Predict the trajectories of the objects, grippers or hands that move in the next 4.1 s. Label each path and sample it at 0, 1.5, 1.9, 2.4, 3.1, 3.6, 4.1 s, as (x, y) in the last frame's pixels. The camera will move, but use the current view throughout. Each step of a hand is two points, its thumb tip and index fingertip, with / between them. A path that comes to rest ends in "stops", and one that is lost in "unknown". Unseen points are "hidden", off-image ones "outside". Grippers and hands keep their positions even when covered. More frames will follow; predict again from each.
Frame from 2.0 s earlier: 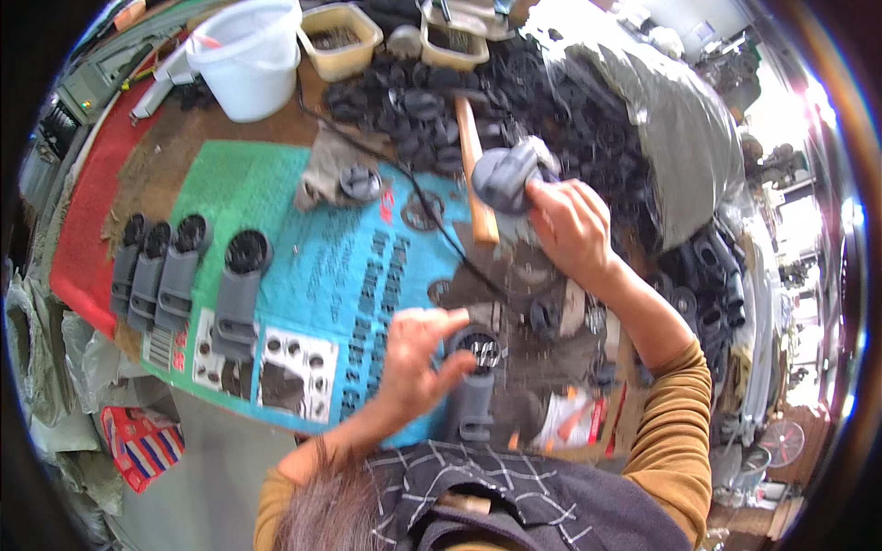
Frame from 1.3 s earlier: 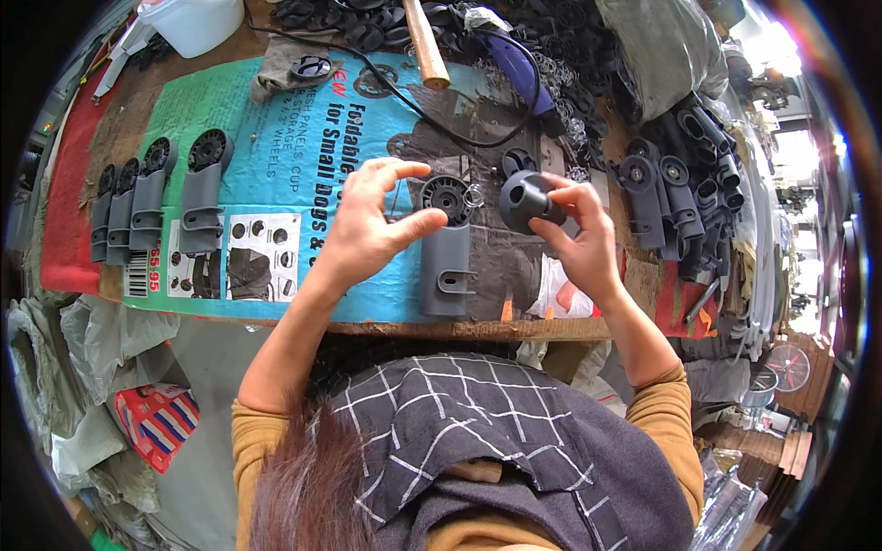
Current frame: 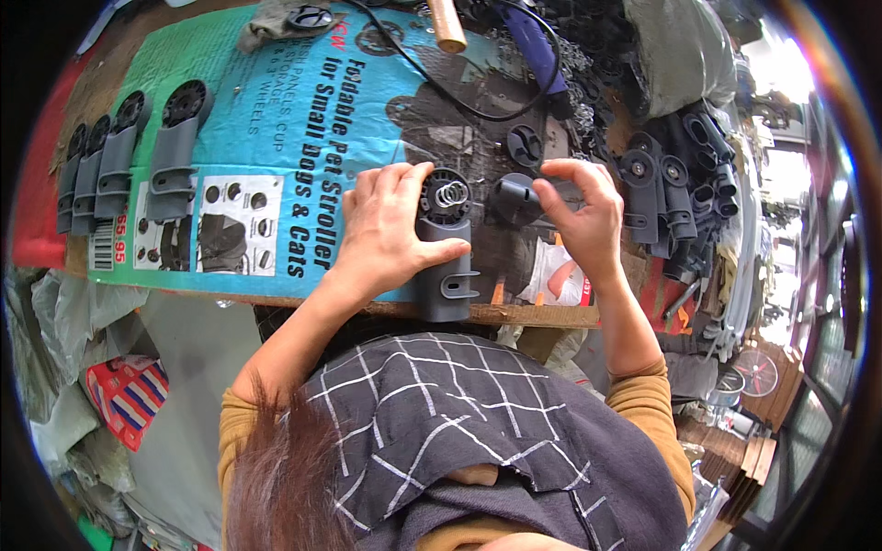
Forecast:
grey plastic joint arm with round toothed head: (444, 245) (447, 251) (448, 265) (497, 278) (431, 241) (443, 257) (445, 253)
dark grey round joint cap: (515, 201) (440, 212) (442, 216) (494, 241) hidden hidden hidden
left hand: (459, 247)/(423, 164) (426, 241)/(426, 188) (451, 224)/(409, 195) (507, 288)/(486, 226) (464, 241)/(414, 161) (457, 229)/(443, 173) (462, 229)/(456, 180)
right hand: (526, 193)/(536, 169) (454, 247)/(444, 199) (448, 245)/(451, 206) (491, 310)/(477, 235) (440, 240)/(443, 209) (444, 193)/(440, 192) (500, 71)/(501, 68)

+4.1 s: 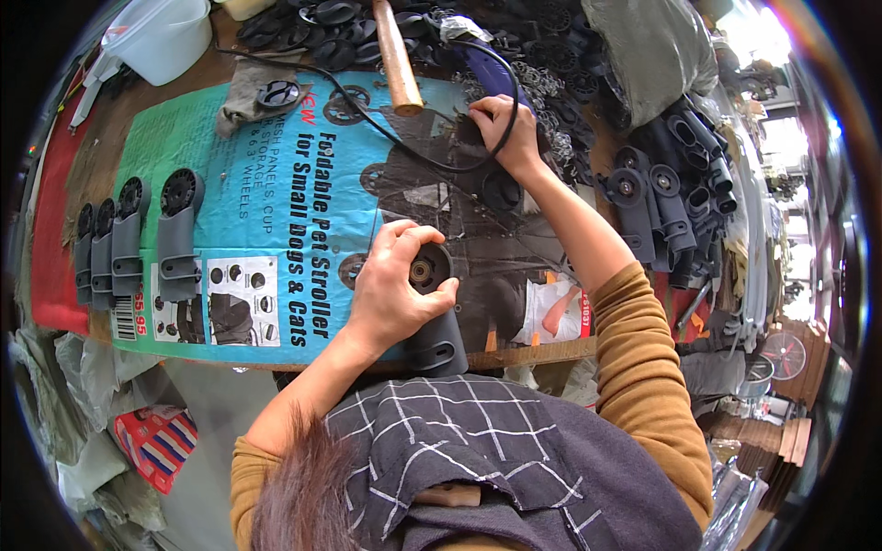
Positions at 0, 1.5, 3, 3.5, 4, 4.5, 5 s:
purple corded electric screwdriver: (489, 72) (489, 72) (489, 72) (489, 72) (528, 73) (619, 228) (585, 277)
left hand: (448, 285)/(436, 239) (452, 281)/(438, 234) (454, 275)/(426, 230) (450, 272)/(441, 266) stops
right hand: (472, 113)/(473, 110) (498, 159)/(505, 160) (460, 241)/(471, 233) (496, 175)/(507, 175) (511, 105)/(537, 77) (677, 214)/(632, 136) (707, 293)/(629, 167)

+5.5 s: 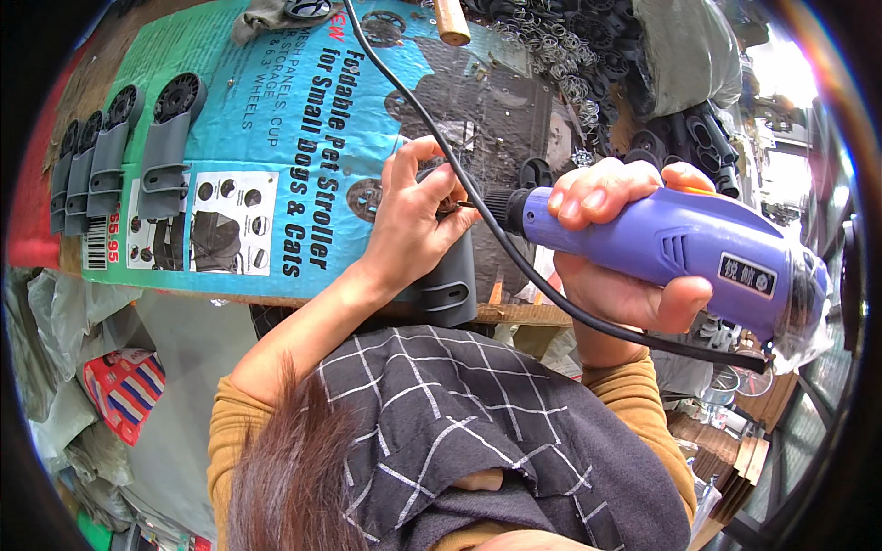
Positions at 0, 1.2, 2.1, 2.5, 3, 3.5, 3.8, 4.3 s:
grey plastic joint arm with round toothed head: (445, 262) (438, 254) (444, 261) (587, 222) (639, 233) stops
purple corded electric screwdriver: (664, 248) (615, 225) (527, 37) (538, 47) stops
grey plastic joint arm with round toothed head: (168, 142) (168, 142) (168, 142) (168, 142) (257, 171) (445, 221) (452, 241) (453, 225)
tangled bunch of metal springs: hidden hidden hidden hidden hidden hidden (579, 136) (615, 90)
left hand: (474, 216)/(463, 195) (460, 204)/(461, 167) (460, 188)/(457, 161) (450, 119)/(433, 66) (284, 155)/(257, 69) (463, 201)/(424, 127) (503, 189)/(500, 142) (479, 164)/(472, 134)
right hand: (719, 339)/(679, 153) (631, 364)/(607, 148) (532, 50)/(559, 34) (544, 245)/(612, 192) (617, 240)/(657, 223) (587, 134)/(595, 133) (583, 136)/(588, 131) (622, 99)/(623, 92)

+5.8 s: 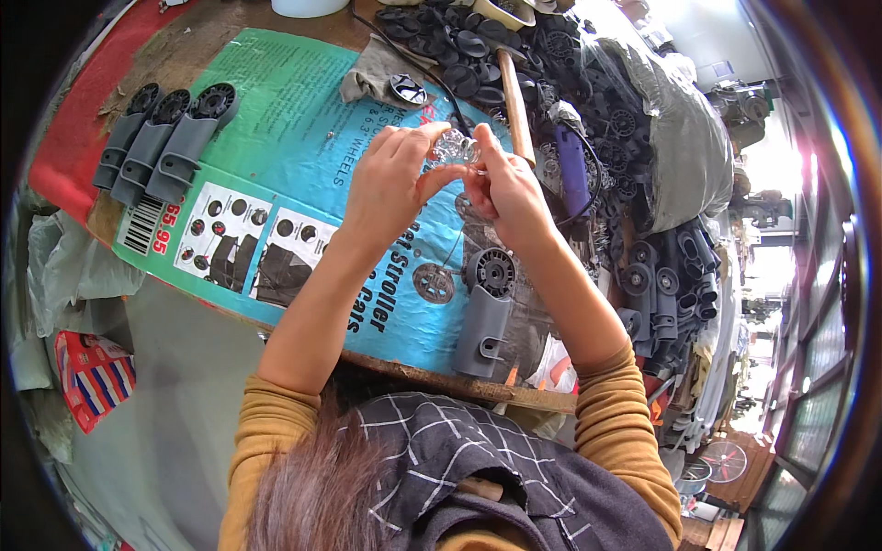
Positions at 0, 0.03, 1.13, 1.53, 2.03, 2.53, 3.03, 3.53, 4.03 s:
small metal coil spring: hidden hidden (562, 269) (499, 271) (503, 273) (503, 273) (503, 273) (503, 273) hidden
dark grey round joint cap: hidden hidden hidden hidden (608, 201) (612, 199) (541, 285) (541, 276) (492, 272)
left hand: (471, 182)/(444, 124) (469, 182)/(441, 129) (458, 170)/(453, 151) (435, 165)/(434, 150) (424, 175)/(423, 155) (513, 207)/(509, 213) (538, 279)/(527, 254) (480, 309)/(472, 237) (480, 289)/(471, 246)
right hand: (483, 123)/(469, 169) (482, 126)/(470, 174) (524, 251)/(531, 228) (496, 278)/(497, 258) (617, 191)/(621, 197) (600, 224)/(613, 219) (537, 316)/(560, 283) (540, 300)/(556, 270) (500, 291)/(502, 259)

